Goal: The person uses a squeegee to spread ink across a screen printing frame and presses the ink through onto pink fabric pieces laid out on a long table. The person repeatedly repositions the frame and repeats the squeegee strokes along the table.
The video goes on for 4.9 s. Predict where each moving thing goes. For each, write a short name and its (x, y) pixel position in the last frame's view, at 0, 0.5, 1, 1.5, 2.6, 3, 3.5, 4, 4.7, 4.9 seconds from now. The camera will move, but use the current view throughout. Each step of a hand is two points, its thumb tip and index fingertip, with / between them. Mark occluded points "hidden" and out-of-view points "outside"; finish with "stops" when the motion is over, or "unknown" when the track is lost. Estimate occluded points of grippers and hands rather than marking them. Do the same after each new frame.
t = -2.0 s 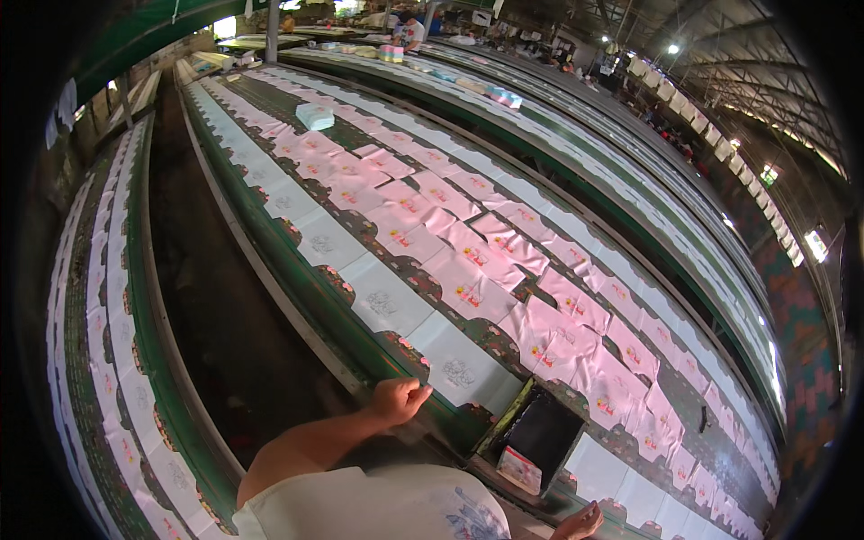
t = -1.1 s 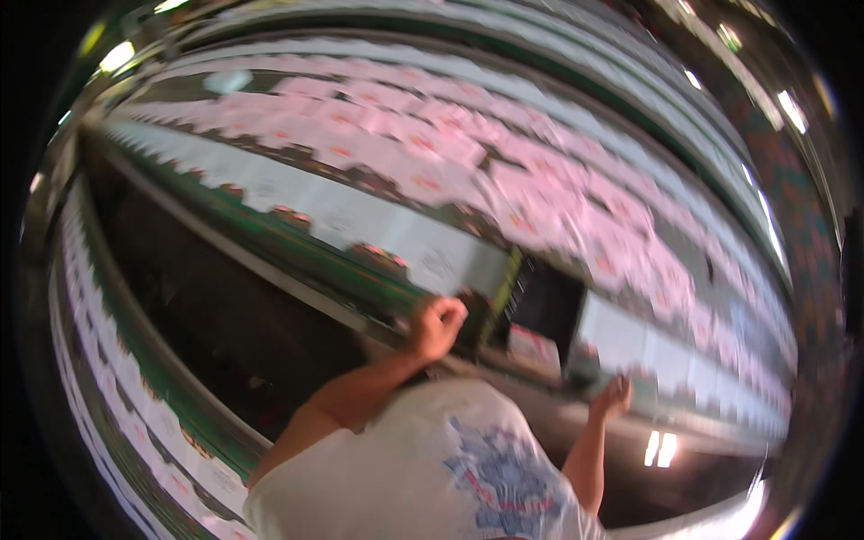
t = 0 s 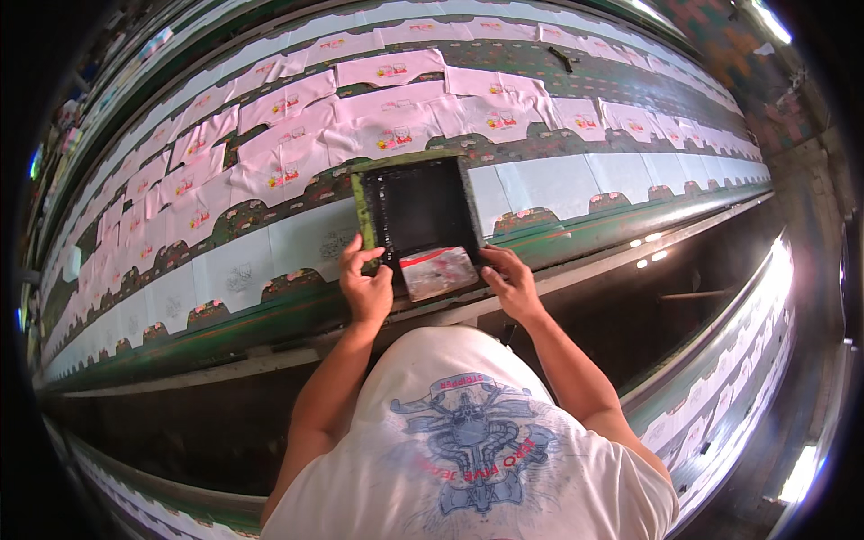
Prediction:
green screen printing frame with black ink: (421, 225) (465, 220) (465, 218) (469, 219) (465, 213) stops
squeegee with red stripe: (437, 273) (483, 257) (480, 250) (454, 169) (478, 265) (477, 262) (479, 262) (474, 262) (479, 261) (480, 258)
left hand: (381, 266)/(378, 252) (423, 260)/(420, 248) (425, 257)/(415, 236) (409, 249)/(413, 232) (423, 245)/(420, 238) (429, 246)/(428, 240) (431, 245)/(428, 236) (430, 247)/(426, 235) (425, 257)/(419, 237) (427, 256)/(422, 235)
right hand: (484, 270)/(481, 251) (500, 282)/(488, 264) (496, 256)/(479, 245) (466, 173)/(446, 164) (488, 284)/(476, 260) (493, 278)/(486, 257) (497, 277)/(487, 251) (496, 278)/(486, 253) (492, 284)/(486, 264) (509, 262)/(505, 251)

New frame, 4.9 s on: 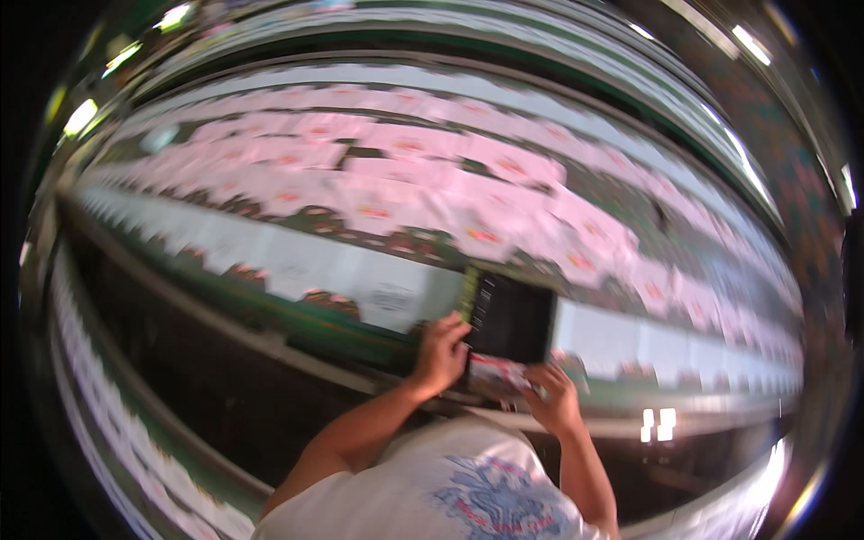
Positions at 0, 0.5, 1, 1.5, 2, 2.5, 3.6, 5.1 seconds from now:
green screen printing frame with black ink: (508, 331) (501, 329) (499, 327) (501, 330) (500, 335) (534, 335) (596, 353) (592, 349)
squeegee with red stripe: (499, 377) (488, 368) (481, 368) (490, 371) (492, 377) (524, 384) (599, 390) (595, 358)
left hand: (459, 346)/(464, 327) (452, 335)/(459, 321) (446, 334)/(452, 319) (458, 339)/(458, 322) (447, 348)/(456, 322) (482, 354)/(489, 344) (558, 370)/(562, 351) (540, 366)/(555, 346)
right hand: (523, 389)/(524, 378) (584, 375)/(582, 368) (585, 385)/(582, 381) (564, 388)/(565, 387) (535, 391)/(542, 368) (560, 398)/(565, 379) (605, 407)/(604, 387) (600, 353)/(588, 346)

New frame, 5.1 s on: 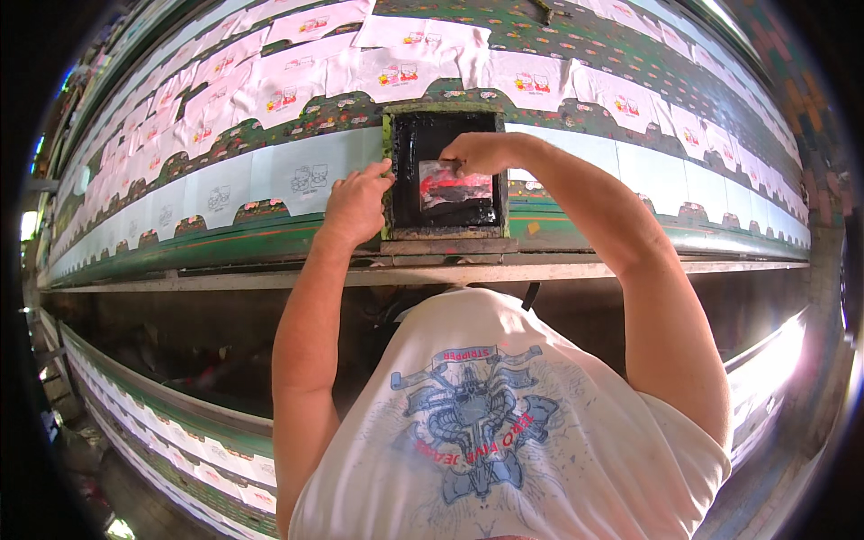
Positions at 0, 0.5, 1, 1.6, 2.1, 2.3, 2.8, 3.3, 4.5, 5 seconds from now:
green screen printing frame with black ink: (445, 173) (446, 174) (447, 175) (453, 173) (453, 177) (446, 176) (551, 174) (570, 183) (577, 178) (592, 173)
squeegee with red stripe: (455, 184) (435, 122) (446, 196) (452, 223) (449, 226) (451, 225) (553, 226) (583, 228) (581, 181) (589, 224)
left hand: (375, 209)/(390, 181) (377, 210)/(392, 184) (382, 211)/(395, 185) (401, 199)/(401, 192) (410, 208)/(411, 179) (399, 207)/(404, 188) (500, 204)/(506, 195) (525, 209)/(528, 202) (531, 205)/(536, 184) (550, 189)/(544, 179)
right hand: (458, 176)/(444, 170) (454, 131)/(430, 114) (468, 207)/(439, 188) (454, 251)/(443, 220) (459, 248)/(456, 217) (491, 230)/(502, 204) (587, 245)/(591, 224) (593, 257)/(593, 233) (594, 194)/(578, 174) (589, 246)/(584, 222)

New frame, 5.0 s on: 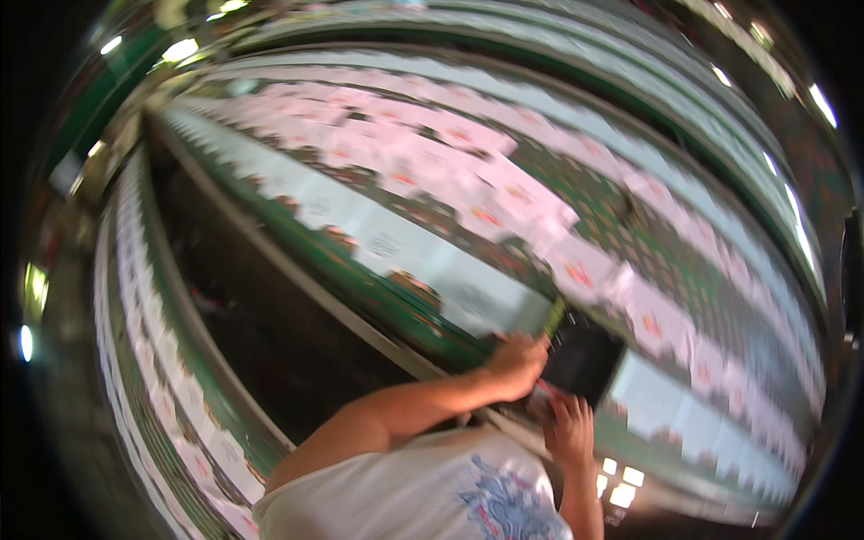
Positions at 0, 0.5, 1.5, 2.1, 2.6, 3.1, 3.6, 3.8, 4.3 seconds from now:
green screen printing frame with black ink: (578, 363) (570, 357) (611, 385) (636, 404) (636, 400) (641, 403) (639, 402) (638, 404) (658, 410)
squeegee with red stripe: (552, 404) (548, 400) (592, 427) (619, 440) (629, 438) (658, 367) (629, 428) (623, 439) (640, 448)
left hand: (534, 361)/(535, 352) (531, 365)/(537, 350) (563, 395)/(575, 388) (589, 411)/(594, 406) (593, 413)/(594, 412) (601, 415)/(611, 395) (602, 410)/(612, 394) (599, 411)/(613, 394) (618, 420)/(631, 413)
right hand: (542, 422)/(547, 400) (543, 422)/(550, 399) (612, 445)/(620, 432) (636, 463)/(645, 448) (638, 448)/(636, 435) (667, 381)/(661, 366) (630, 443)/(634, 421) (618, 459)/(627, 435) (657, 463)/(665, 449)

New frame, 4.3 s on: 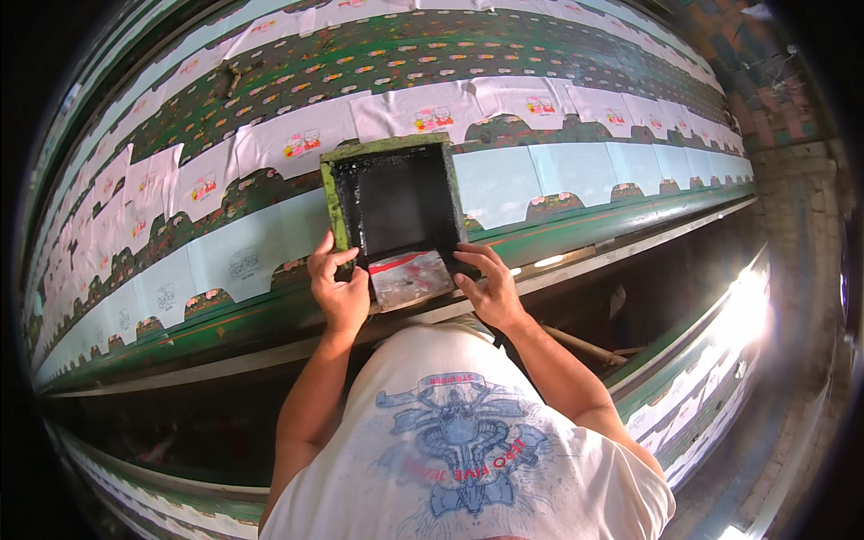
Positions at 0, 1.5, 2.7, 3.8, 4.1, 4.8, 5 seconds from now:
green screen printing frame with black ink: (397, 220) (496, 197) (496, 202) (582, 183) stops
squeegee with red stripe: (410, 278) (489, 161) (505, 249) (587, 224) (599, 223) (581, 153) (575, 144)
left hand: (355, 268)/(355, 254) (456, 236)/(452, 211) (451, 239)/(452, 213) (545, 214)/(544, 202) (542, 212)/(542, 190) (546, 204)/(544, 190) (546, 206)/(542, 194)
right hand: (457, 277)/(458, 253) (509, 163)/(492, 156) (539, 252)/(542, 225) (626, 232)/(623, 216) (614, 240)/(611, 220) (599, 157)/(585, 148) (591, 150)/(578, 138)

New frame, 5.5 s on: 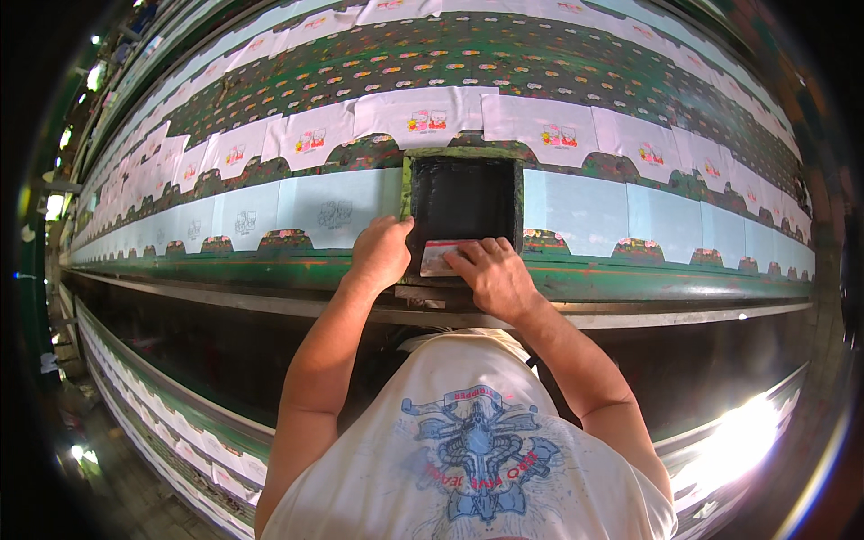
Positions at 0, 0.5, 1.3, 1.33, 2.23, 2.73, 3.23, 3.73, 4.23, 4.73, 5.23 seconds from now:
green screen printing frame with black ink: (463, 216) (467, 221) (524, 223) (534, 225) (584, 226) (588, 222) (588, 229) (599, 216) (589, 227) stops
squeegee with red stripe: (452, 258) (459, 272) (523, 277) (532, 277) (590, 276) (593, 234) (586, 219) (595, 273) stops
left hand: (397, 240)/(410, 223) (419, 238)/(415, 215) (469, 250)/(472, 234) (478, 250)/(481, 235) (534, 253)/(535, 241) (539, 249)/(542, 224) (533, 249)/(540, 230) (550, 241)/(550, 227) (452, 257)/(439, 232) (431, 263)/(430, 255) (429, 266)/(429, 261)
right hand: (468, 272)/(452, 254) (463, 303)/(459, 272) (555, 302)/(563, 277) (565, 301)/(572, 276) (605, 296)/(595, 275) (612, 241)/(595, 227) (603, 232)/(584, 211) (596, 301)/(593, 273) (674, 262)/(680, 248) (680, 265)/(684, 254) (679, 274)/(682, 261)

